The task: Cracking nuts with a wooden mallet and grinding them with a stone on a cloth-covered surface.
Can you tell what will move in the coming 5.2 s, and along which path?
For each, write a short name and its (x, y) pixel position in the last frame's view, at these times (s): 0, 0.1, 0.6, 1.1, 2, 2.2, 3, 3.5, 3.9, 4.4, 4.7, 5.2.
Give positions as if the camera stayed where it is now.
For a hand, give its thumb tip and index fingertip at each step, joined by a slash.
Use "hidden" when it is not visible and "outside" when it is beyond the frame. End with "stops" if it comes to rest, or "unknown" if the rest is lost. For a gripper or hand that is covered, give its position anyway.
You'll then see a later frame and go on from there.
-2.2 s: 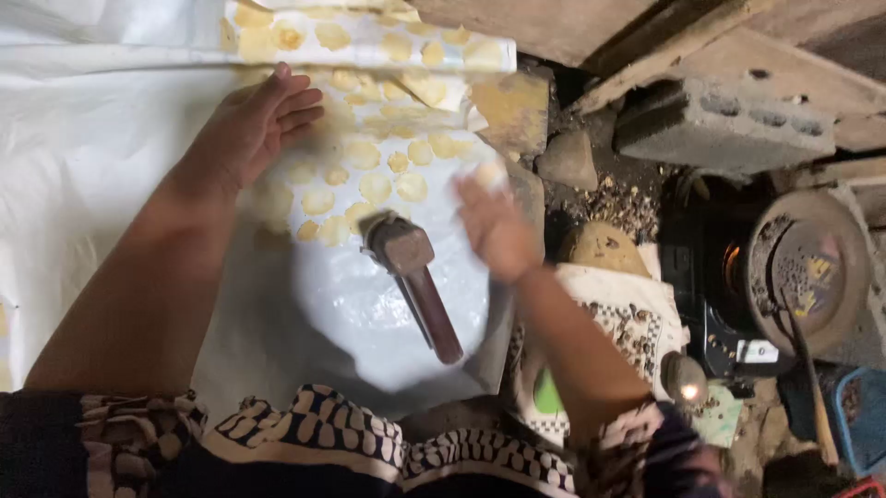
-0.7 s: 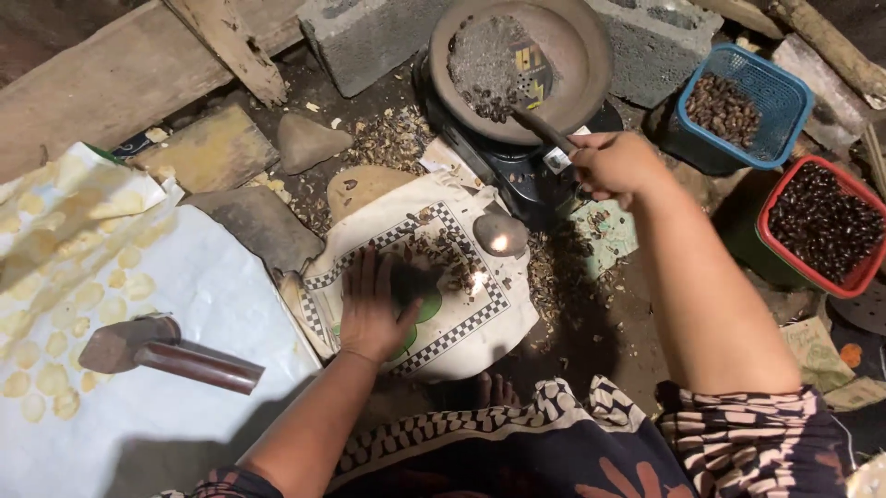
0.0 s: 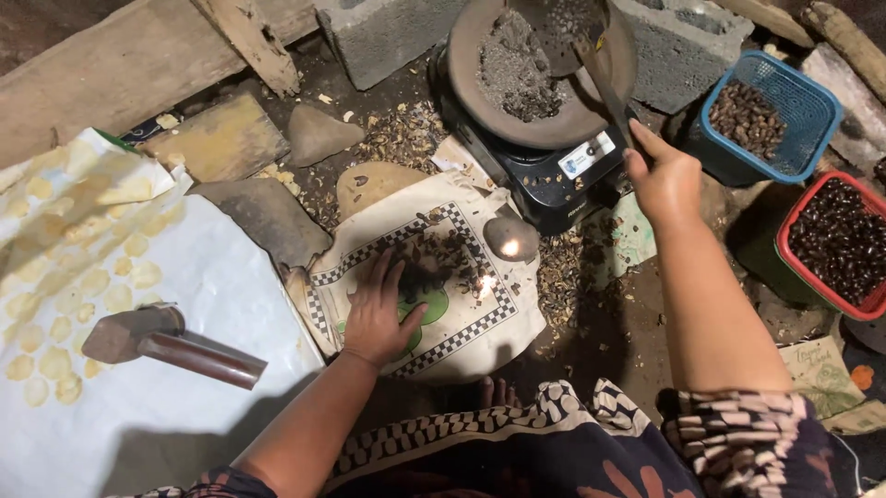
slotted ladle with wooden handle: (588, 58) (599, 57) (563, 88) stops
round grey grinding stone: (511, 238) (511, 238) (511, 238) (497, 222) (463, 253) (464, 250) (459, 234) (454, 238) (472, 238) (481, 235) (460, 239) (453, 242)
pile of dark roasted nuts: hidden hidden (424, 261) (432, 245) hidden hidden hidden hidden hidden hidden hidden (392, 249)
left hand: (426, 308)/(402, 266) (423, 307)/(394, 262) (438, 289)/(413, 222) (445, 266)/(439, 257) (437, 255)/(431, 246) (437, 263)/(433, 241) (432, 254)/(427, 242) (426, 248)/(424, 244) (432, 250)/(428, 247) (431, 263)/(422, 253) (437, 271)/(425, 254) (412, 279)/(409, 274)
right hand: (631, 157)/(636, 127) (649, 162)/(652, 130) (456, 253)/(443, 231) (484, 242)/(484, 205) (458, 266)/(466, 238) (460, 265)/(467, 234) (449, 242)/(464, 218) (451, 250)/(465, 226) (473, 249)/(478, 217) (471, 244)/(486, 216) (462, 254)/(464, 218) (449, 260)/(454, 225)

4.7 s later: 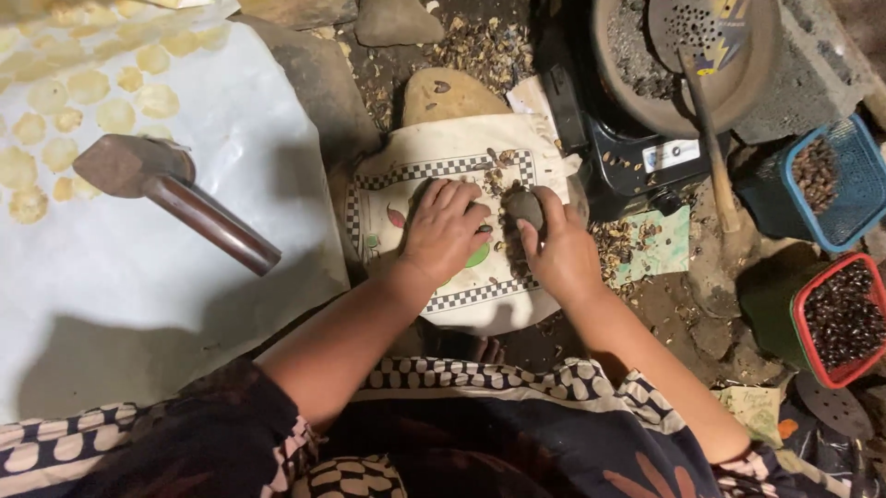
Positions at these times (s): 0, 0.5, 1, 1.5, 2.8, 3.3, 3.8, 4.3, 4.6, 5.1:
round grey grinding stone: (522, 209) (515, 210) (519, 219) (523, 227) (483, 238) (497, 245) (525, 230) (516, 235) (498, 229) (496, 219)
pile of dark roasted nuts: hidden (448, 197) (467, 201) (455, 193) (465, 194) (465, 196) (464, 198) stops
left hand: (487, 235)/(484, 214) (459, 237)/(458, 230) (485, 228)/(480, 219) (462, 223)/(463, 218) (462, 219)/(463, 200) (481, 210)/(481, 205) (480, 218)/(473, 207) (468, 246)/(457, 191) (465, 257)/(451, 192) (471, 259)/(453, 187)
right hand: (521, 227)/(537, 188) (507, 229)/(524, 193) (516, 237)/(532, 200) (519, 237)/(537, 199) (484, 259)/(488, 223) (499, 268)/(504, 230) (522, 244)/(537, 211) (511, 247)/(528, 219) (499, 243)/(513, 214) (489, 239)/(509, 209)

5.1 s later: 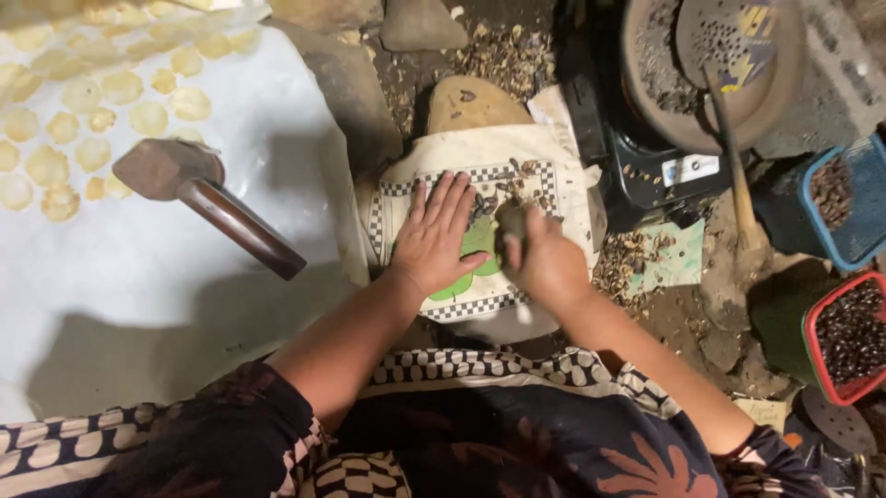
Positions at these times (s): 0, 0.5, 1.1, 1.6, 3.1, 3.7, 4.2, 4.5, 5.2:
round grey grinding stone: (512, 221) (510, 180) (513, 189) (522, 177) (519, 143) stops
pile of dark roasted nuts: (482, 206) (474, 211) (478, 214) (476, 223) hidden (455, 205) stops
left hand: (486, 261)/(471, 189) (485, 264)/(465, 188) (479, 203)/(476, 195) (481, 186)/(476, 168) (483, 188)/(483, 200) (489, 235)/(492, 240) (476, 192)/(483, 193) (484, 183)/(480, 204) (501, 238)/(501, 227)
right hand: (505, 241)/(525, 211) (507, 196)/(531, 164) (512, 210)/(530, 182) (522, 193)/(538, 161) (504, 198)/(509, 190) (555, 234)/(556, 225) (536, 223)/(531, 219) (515, 197)/(517, 193) (557, 228)/(557, 214)

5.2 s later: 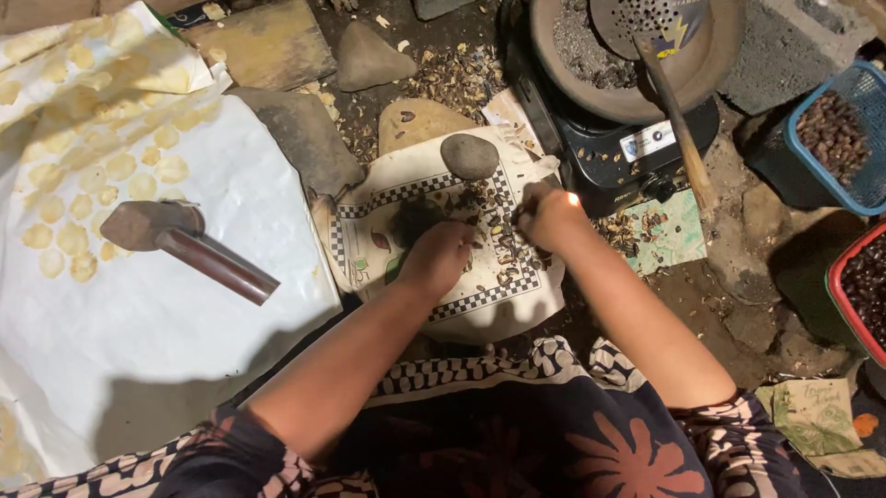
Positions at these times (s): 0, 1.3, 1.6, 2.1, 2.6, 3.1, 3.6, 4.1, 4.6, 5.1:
wooden-handled mallet: (177, 242) (177, 242) (177, 242) (177, 242) (177, 242) (177, 242) (212, 234) (210, 147) (193, 147) (118, 134)
left hand: (467, 243)/(469, 233) (406, 214)/(427, 222) (436, 235)/(439, 258) (491, 235)/(494, 244) (467, 202)/(483, 225) (158, 178)/(170, 154) (174, 211)/(171, 197) (215, 191)/(214, 192) (237, 213)/(220, 198) (212, 209)/(185, 188)
right hand: (523, 224)/(524, 210) (467, 237)/(463, 233) (468, 238)/(469, 235) (469, 226)/(455, 246) (490, 225)/(490, 252) (264, 265)/(256, 260) (201, 260)/(238, 226) (205, 177)/(213, 184) (190, 166)/(212, 173) (116, 161)/(144, 187)

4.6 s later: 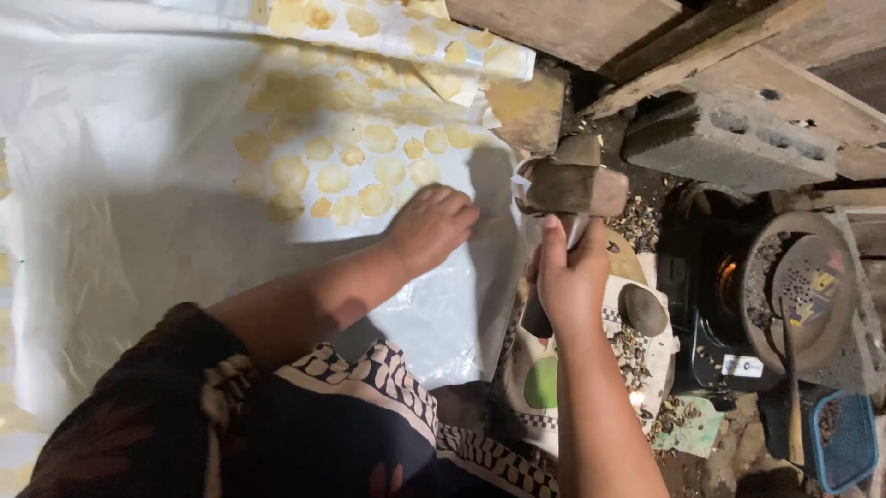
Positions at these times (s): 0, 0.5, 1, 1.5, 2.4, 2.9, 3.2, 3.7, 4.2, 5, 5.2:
wooden-handled mallet: (565, 208) (608, 209) (495, 223) (539, 209) (505, 203) (556, 208) (464, 209) (458, 219) (433, 244) (469, 196) (415, 240)
left hand: (468, 234)/(473, 216) (462, 222)/(472, 197) (401, 216)/(404, 207) (461, 200)/(452, 199) (393, 231)/(393, 227) (445, 198)/(448, 186) (411, 249)/(405, 210) (403, 235)/(404, 216) (378, 234)/(375, 214) (381, 233)/(370, 227) (360, 239)/(352, 229)
right hand: (552, 221)/(559, 237) (584, 220)/(576, 249) (475, 236)/(500, 247) (523, 227)/(533, 233) (482, 208)/(510, 225) (539, 222)/(510, 255) (457, 230)/(491, 226) (456, 236)/(484, 237) (425, 261)/(459, 257) (458, 228)/(463, 239) (418, 257)/(452, 237)

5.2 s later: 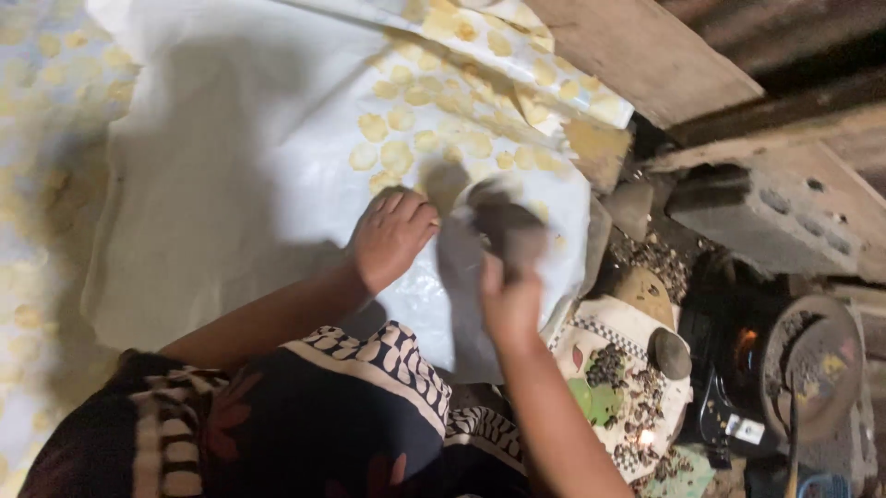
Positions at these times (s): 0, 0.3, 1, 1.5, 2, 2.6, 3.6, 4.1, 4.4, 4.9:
wooden-handled mallet: (508, 238) (482, 227) (600, 258) (462, 206) (533, 194) (418, 196) (455, 233) (556, 288) stops
slotted ladle with wooden handle: (795, 401) (795, 401) (795, 401) (795, 401) (795, 401) (795, 401) (795, 401) (795, 401) (799, 421) (798, 410)
left hand: (434, 226)/(430, 216) (423, 232)/(418, 228) (426, 230)/(418, 222) (379, 224)/(371, 210) (394, 214)/(384, 209) (358, 198)/(358, 189) (322, 188)/(328, 193) (305, 209)/(316, 179) unknown
right hand: (495, 254)/(529, 242) (474, 248)/(496, 247) (538, 256)/(526, 237) (449, 238)/(478, 244) (502, 229)/(512, 258) (418, 230)/(451, 227) (438, 257)/(464, 250) (725, 402)/(724, 397) (779, 479)/(777, 473) (789, 470)/(783, 453)

